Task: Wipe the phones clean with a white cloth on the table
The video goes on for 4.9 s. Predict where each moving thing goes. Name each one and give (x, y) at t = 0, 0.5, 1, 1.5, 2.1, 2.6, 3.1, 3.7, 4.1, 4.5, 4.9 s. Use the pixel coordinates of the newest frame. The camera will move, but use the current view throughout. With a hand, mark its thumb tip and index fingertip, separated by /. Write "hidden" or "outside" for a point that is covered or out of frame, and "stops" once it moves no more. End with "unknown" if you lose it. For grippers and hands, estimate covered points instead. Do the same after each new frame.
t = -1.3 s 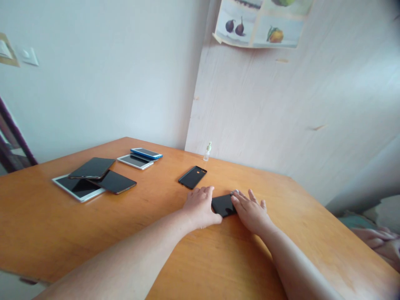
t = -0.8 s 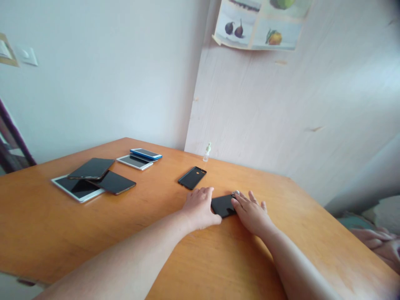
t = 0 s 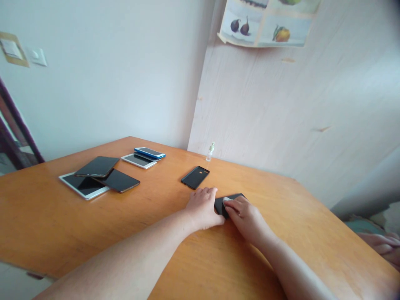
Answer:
small white cloth: (227, 202) (223, 209) (225, 209) (228, 210) (232, 206) (240, 203) (232, 207) (242, 204) (240, 199) (232, 198) (220, 199)
left hand: (222, 219)/(217, 193) (223, 220)/(218, 202) stops
right hand: (230, 207)/(223, 206) (229, 211)/(225, 213) (231, 216)/(225, 220) (233, 215)/(228, 217) (237, 212)/(232, 213) (243, 209)/(240, 211) (238, 212)/(231, 213) (244, 210)/(237, 209) (240, 210)/(235, 202) (234, 211)/(228, 202) (226, 211)/(219, 204)

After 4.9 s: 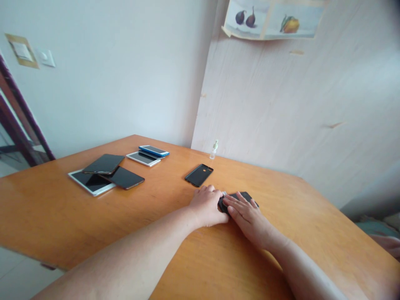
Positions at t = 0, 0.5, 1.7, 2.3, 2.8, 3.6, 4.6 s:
small white cloth: (224, 197) (223, 195) (246, 193) (238, 194) (242, 194) (233, 195) (240, 193)
right hand: (231, 209)/(223, 202) (228, 205)/(221, 197) (242, 202)/(237, 195) (237, 208)/(231, 201) (237, 207)/(232, 201) (233, 209)/(227, 204) (239, 207)/(232, 201)

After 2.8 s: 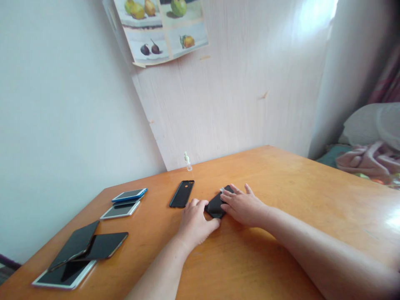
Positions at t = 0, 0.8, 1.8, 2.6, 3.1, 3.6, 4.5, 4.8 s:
small white cloth: (223, 193) (216, 198) (223, 192) (216, 202) (215, 202) (209, 203) (212, 204) (236, 188)
left hand: (217, 220)/(210, 206) (217, 220)/(212, 207) (217, 221)/(211, 207) (218, 220)/(212, 207) (218, 219)/(212, 207) (216, 219)/(209, 200) (217, 218)/(206, 197) (218, 220)/(211, 203)
right hand: (224, 207)/(220, 203) (220, 212)/(216, 208) (226, 206)/(220, 203) (225, 215)/(217, 213) (223, 214)/(214, 212) (217, 211)/(208, 207) (220, 214)/(211, 209) (234, 199)/(231, 195)

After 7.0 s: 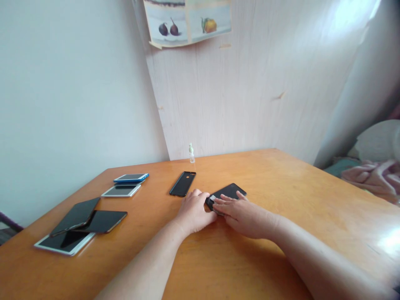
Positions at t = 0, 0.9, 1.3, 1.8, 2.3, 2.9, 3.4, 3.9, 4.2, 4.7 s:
small white cloth: (214, 200) (217, 195) (229, 187) (228, 187) (227, 187) (226, 185) (215, 191) (210, 195) (230, 186) (228, 192)
right hand: (228, 215)/(213, 209) (224, 211)/(213, 203) (230, 199)/(225, 194) (228, 195)/(223, 190) (227, 193)/(224, 186) (227, 194)/(224, 187) (219, 201)/(214, 193) (216, 206)/(210, 198) (229, 195)/(226, 188) (233, 200)/(224, 195)

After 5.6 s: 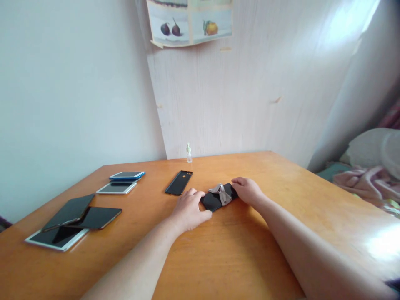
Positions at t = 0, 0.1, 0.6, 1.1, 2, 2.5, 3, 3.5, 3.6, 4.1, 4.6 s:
small white cloth: (222, 194) (222, 194) (222, 194) (225, 191) (226, 192) (216, 196) (224, 195) (229, 194) (228, 190) (232, 191) (236, 192)
left hand: (209, 213)/(207, 198) (207, 212)/(206, 197) (196, 197)/(201, 187) (226, 202)/(225, 191) (236, 205)/(223, 190) (226, 209)/(211, 192) (228, 208)/(215, 193) (232, 209)/(219, 193) (233, 202)/(218, 188) (238, 207)/(226, 191) (243, 209)/(231, 193)
right hand: (234, 184)/(231, 183) (234, 187)/(230, 186) (228, 206)/(224, 195) (226, 207)/(224, 196) stops

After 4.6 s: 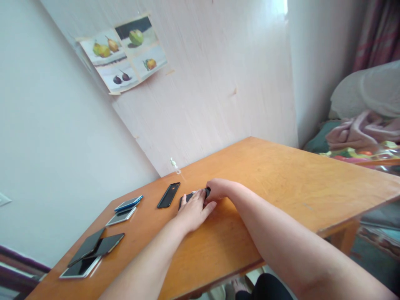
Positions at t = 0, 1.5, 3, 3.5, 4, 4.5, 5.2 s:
small white cloth: (198, 193) (185, 196) (192, 198) (196, 198) (195, 200) (196, 200) (187, 200)
left hand: (215, 203)/(209, 191) (199, 204)/(190, 194) (203, 204)/(199, 193) (205, 206)/(203, 193) (206, 207)/(201, 193) (207, 209)/(202, 194) (199, 205)/(191, 194)

